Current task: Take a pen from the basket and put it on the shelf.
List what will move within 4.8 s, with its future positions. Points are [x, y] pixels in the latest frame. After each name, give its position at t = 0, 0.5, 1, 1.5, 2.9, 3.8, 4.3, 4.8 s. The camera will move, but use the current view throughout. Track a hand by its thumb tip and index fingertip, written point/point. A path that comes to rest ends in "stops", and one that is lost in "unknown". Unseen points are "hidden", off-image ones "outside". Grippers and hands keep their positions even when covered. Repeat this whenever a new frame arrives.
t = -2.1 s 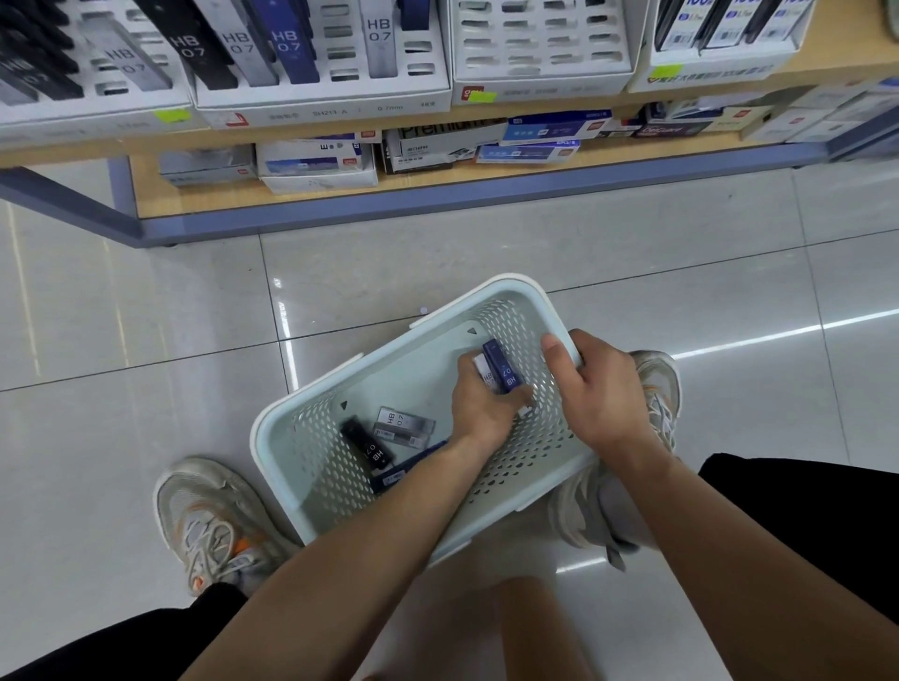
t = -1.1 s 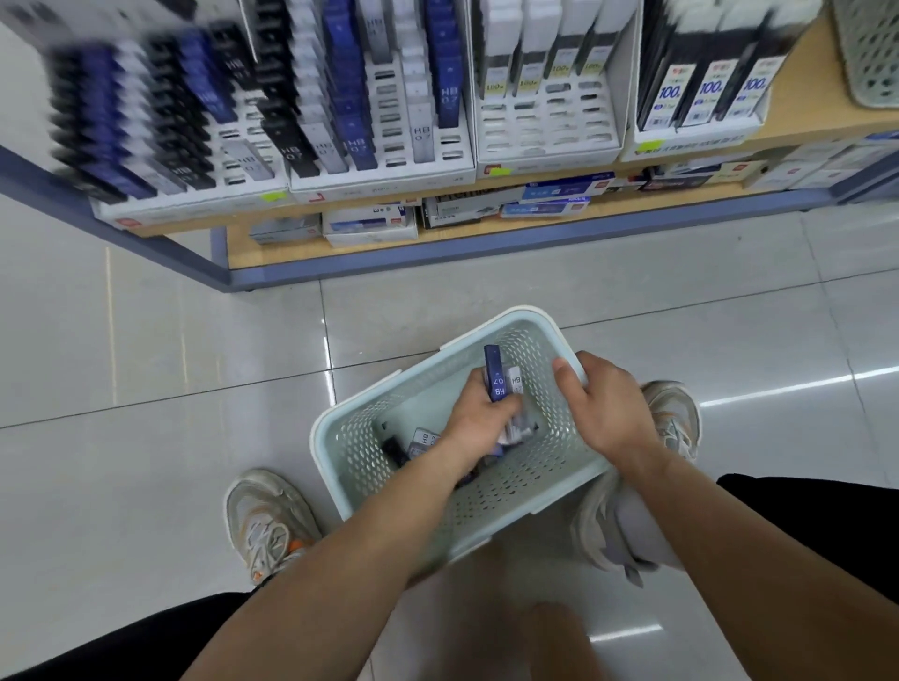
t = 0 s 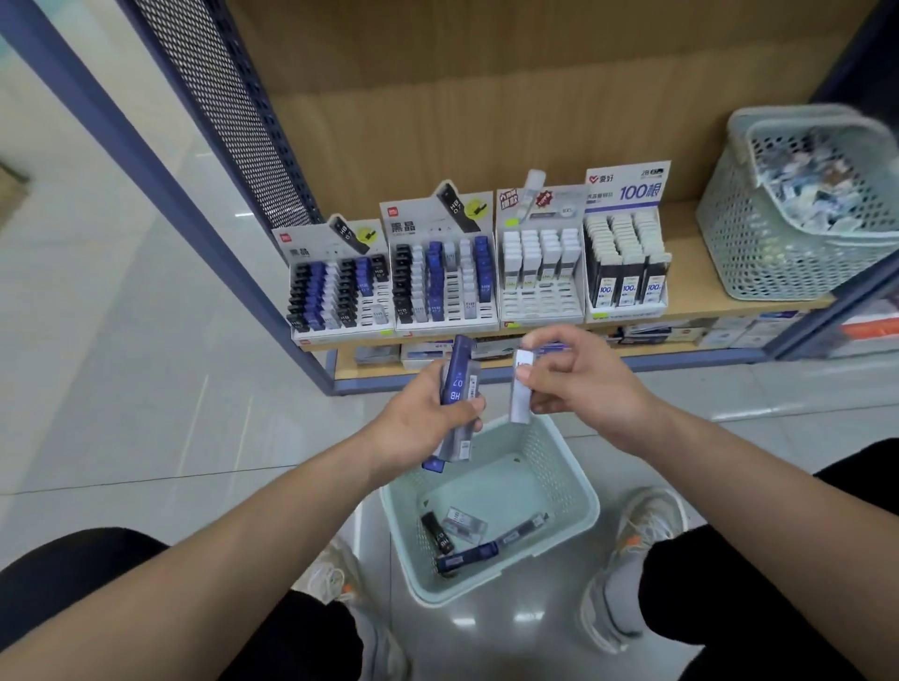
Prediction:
bunch of pencil lead cases: [455, 400] [383, 365] [308, 353] [294, 344] [334, 343] [302, 320] [291, 336] [285, 336]
clear lead case: [521, 386] [486, 340] [374, 287] [376, 305] hidden hidden hidden hidden
blue lead case: [457, 374] [380, 340] [302, 331] [289, 324] [368, 297] [352, 299] [359, 282] [364, 288]
left hand: [482, 400]/[475, 383] [405, 356]/[398, 348] [324, 339]/[320, 331] [309, 330]/[303, 324] [354, 325]/[359, 311] [311, 296]/[311, 286] [299, 315]/[302, 311] [292, 315]/[296, 308]
right hand: [515, 371]/[522, 356] [491, 325]/[494, 315] [379, 276]/[379, 272] [377, 294]/[378, 292] [377, 282]/[373, 267] [353, 311]/[335, 268] [362, 279]/[361, 271] [367, 283]/[367, 278]

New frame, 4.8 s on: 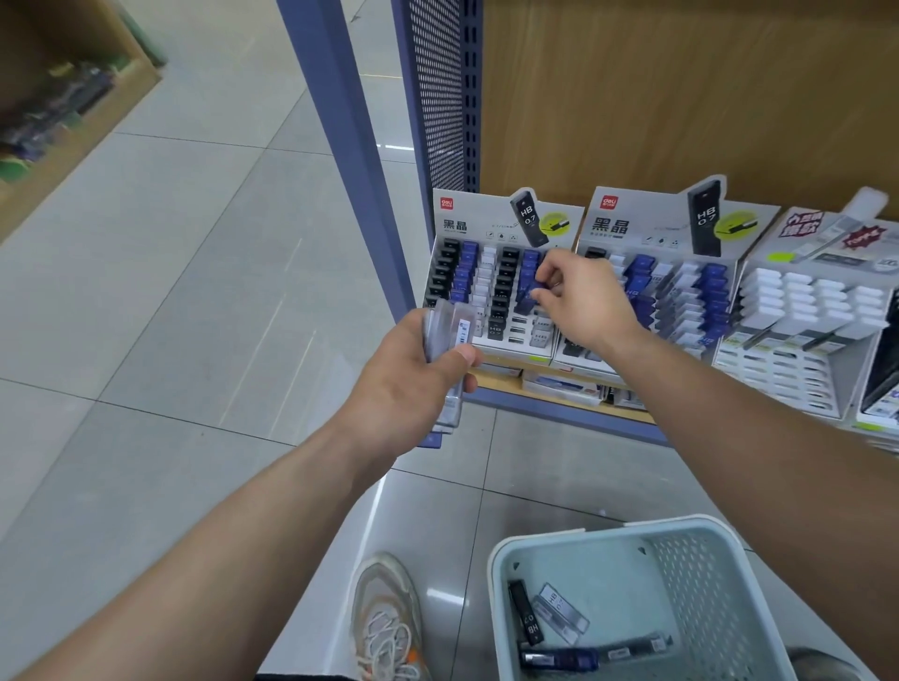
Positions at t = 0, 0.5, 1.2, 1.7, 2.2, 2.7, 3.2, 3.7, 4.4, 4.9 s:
bunch of pencil lead cases: [447, 365] [446, 365] [477, 374] [532, 395] [619, 387] [675, 385] [610, 402] [607, 387] [571, 367] [569, 363]
clear lead case: hidden hidden [509, 360] [601, 361] [721, 362] [738, 456] [768, 421] [764, 301] [676, 289] [670, 284]
left hand: [466, 338]/[471, 327] [466, 336]/[467, 325] [508, 341]/[512, 336] [571, 369]/[575, 365] [665, 378]/[660, 365] [716, 386]/[716, 369] [646, 398]/[642, 383] [638, 386]/[635, 374] [605, 359]/[604, 348] [607, 350]/[602, 341]
right hand: [537, 290]/[541, 284] [532, 288]/[528, 290] [533, 307]/[528, 316] [617, 305]/[625, 308] [740, 334]/[744, 316] [734, 498]/[720, 371] [770, 379]/[783, 380] [783, 268]/[801, 265] [686, 279]/[691, 274] [683, 270]/[682, 267]

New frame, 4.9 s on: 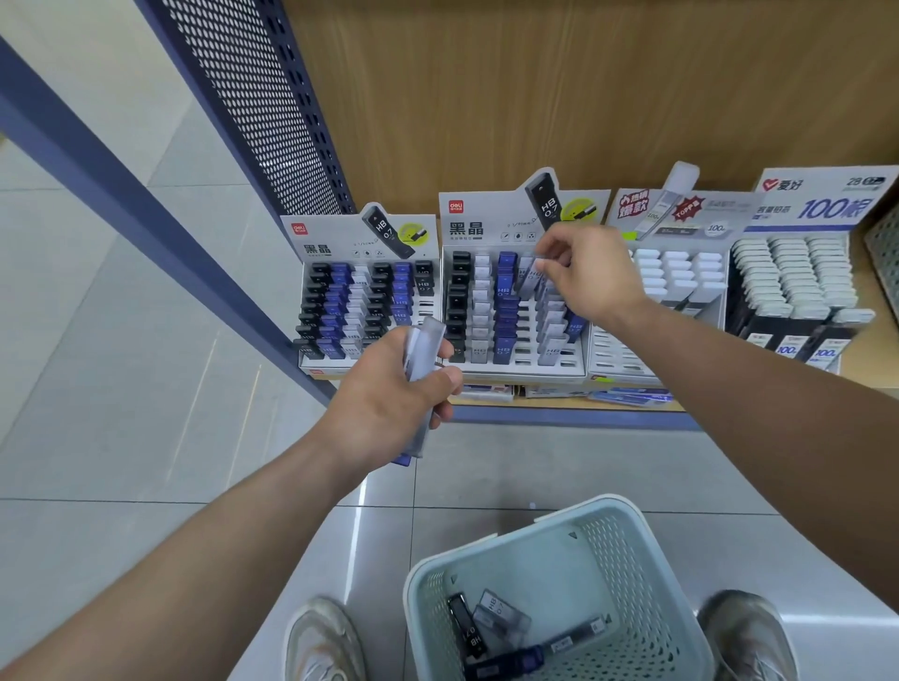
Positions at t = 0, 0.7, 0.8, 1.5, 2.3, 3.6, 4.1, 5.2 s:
bunch of pencil lead cases: [420, 382] [409, 372] [407, 370] [392, 369] [446, 386] [293, 404] [286, 400] [292, 346]
clear lead case: hidden hidden hidden [450, 383] [577, 374] [412, 315] [417, 322] hidden
blue lead case: hidden hidden hidden [400, 426] [439, 442] [294, 465] [288, 464] [332, 401]
left hand: [455, 362]/[451, 353] [436, 347]/[440, 341] [431, 342]/[436, 338] [427, 354]/[425, 345] [474, 384]/[475, 372] [321, 393]/[317, 381] [314, 389]/[310, 377] [330, 333]/[322, 321]
right hand: [542, 262]/[541, 260] [458, 352]/[457, 342] [439, 394]/[455, 362] [462, 408]/[453, 376] [581, 354]/[593, 348] [415, 307]/[415, 301] [419, 317]/[421, 312] [324, 443]/[351, 410]

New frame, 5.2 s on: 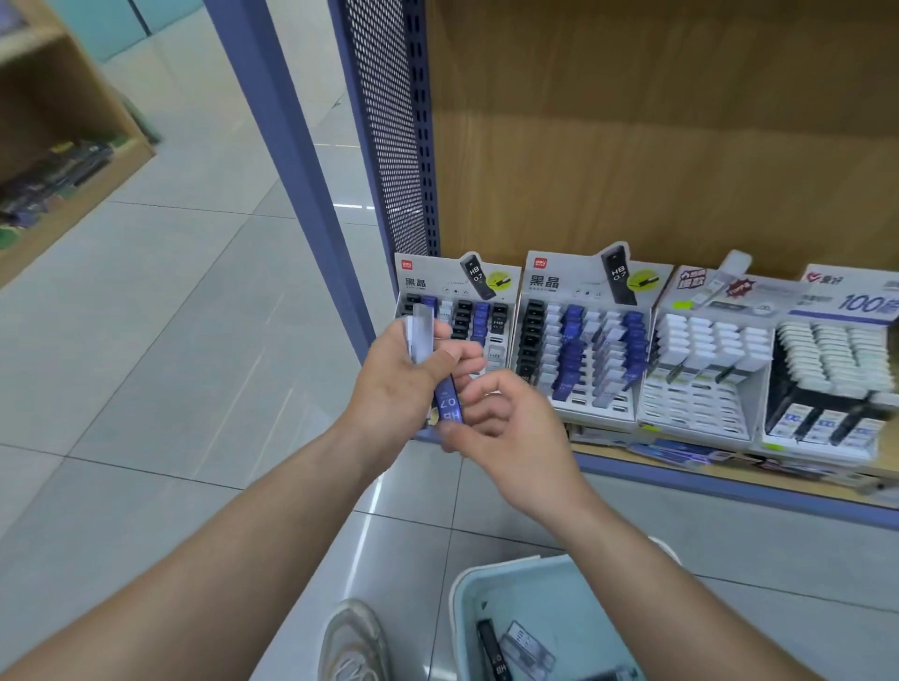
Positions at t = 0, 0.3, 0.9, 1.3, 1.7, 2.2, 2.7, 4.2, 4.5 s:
bunch of pencil lead cases: [421, 351] [462, 375] [441, 383] [408, 373] [400, 366] [412, 370] hidden hidden hidden
blue lead case: [447, 397] [510, 401] [531, 365] [477, 348] stops
clear lead case: hidden hidden hidden hidden [410, 359] [434, 362] [471, 354] [498, 336] [497, 342]
left hand: [452, 345]/[447, 335] [488, 386]/[483, 385] [454, 396]/[460, 387] [420, 375]/[429, 378] [412, 370]/[421, 374] [434, 370]/[435, 365] [448, 355]/[438, 340] [409, 356]/[427, 348] [410, 357]/[426, 352]
right hand: [438, 429]/[464, 405] [530, 399]/[535, 377] [545, 356]/[551, 349] [481, 341]/[479, 335] [486, 344]/[481, 339] [468, 329]/[450, 322] [522, 359]/[508, 343] [503, 327]/[511, 323] [501, 330]/[505, 329]

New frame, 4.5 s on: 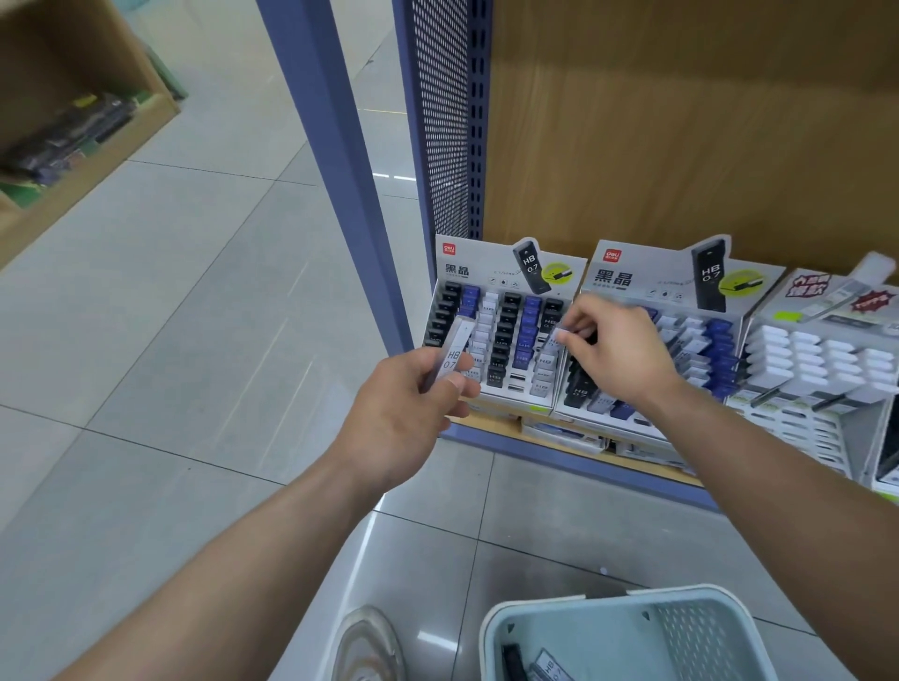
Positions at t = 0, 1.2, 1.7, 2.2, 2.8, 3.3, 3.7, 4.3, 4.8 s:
clear lead case: [552, 347] [550, 360] [578, 320] [687, 353] [671, 345] hidden hidden hidden hidden
clear lead case: [454, 351] [498, 371] [517, 350] [583, 371] [584, 366] [616, 372] [714, 374] [685, 368] [675, 359]
left hand: [455, 368]/[477, 364] [498, 395]/[503, 381] [512, 375]/[519, 368] [565, 398]/[573, 393] [569, 394]/[575, 382] [600, 402]/[602, 386] [633, 407]/[652, 405] [607, 393]/[612, 387] [597, 398]/[603, 388]
right hand: [558, 333]/[563, 333] [556, 359]/[535, 346] [597, 305]/[582, 288] [698, 345]/[700, 338] [673, 345]/[667, 338] [651, 354]/[638, 333] [742, 353]/[751, 335] [691, 363]/[686, 353] [676, 352]/[672, 344]

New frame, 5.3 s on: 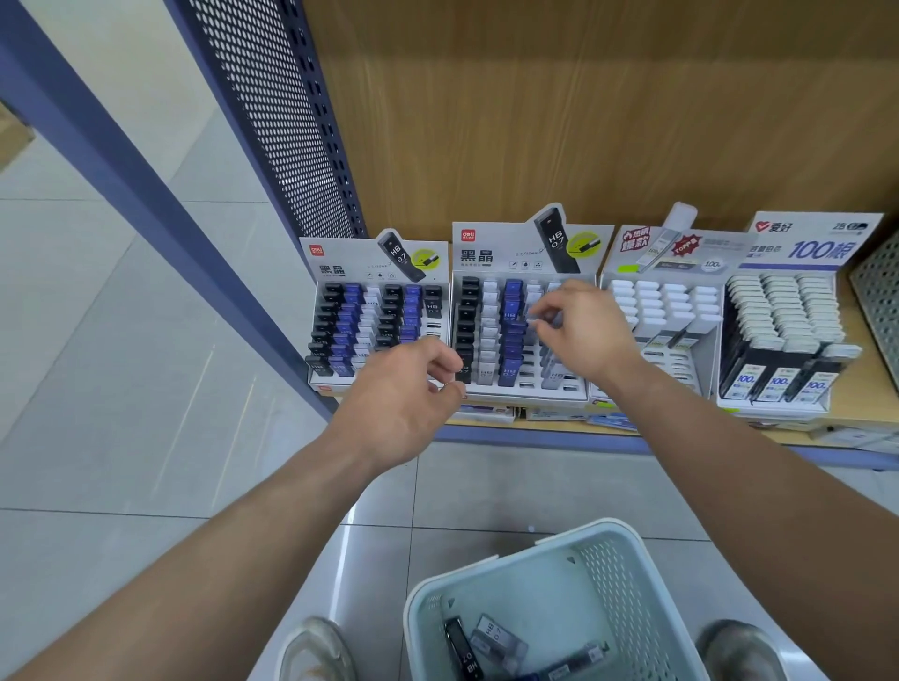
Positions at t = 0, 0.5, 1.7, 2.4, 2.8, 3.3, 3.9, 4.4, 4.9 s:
pale green plastic basket: [552, 614] [552, 614] [561, 630] [564, 645] [566, 651] [564, 657] [564, 664] [558, 658] [558, 658]
clear lead case: [532, 323] [539, 347] hidden hidden hidden hidden hidden hidden hidden
black lead case: [464, 647] [464, 647] [464, 647] [464, 647] [464, 647] [450, 646] [488, 629] [529, 613] [526, 648]
bunch of clear lead cases: [499, 643] [499, 643] [499, 643] [485, 646] [472, 627] [470, 621] [498, 616] [533, 606] [533, 642]
clear lead case: [576, 661] [576, 661] [517, 619] hidden hidden hidden hidden hidden hidden
dark blue lead case: hidden outside outside outside outside outside outside outside [532, 674]
left hand: [458, 377]/[461, 364] [443, 507]/[444, 488] [432, 656]/[412, 599] [425, 653]/[413, 600] [427, 652]/[413, 598] [422, 651]/[413, 597] stops
right hand: [539, 318]/[532, 315] [559, 448]/[557, 437] [524, 627]/[528, 622] [490, 672]/[482, 648] [462, 653]/[471, 637] [442, 653]/[458, 625] [480, 637]/[498, 629] [519, 637]/[539, 629] [537, 680]/[549, 663]

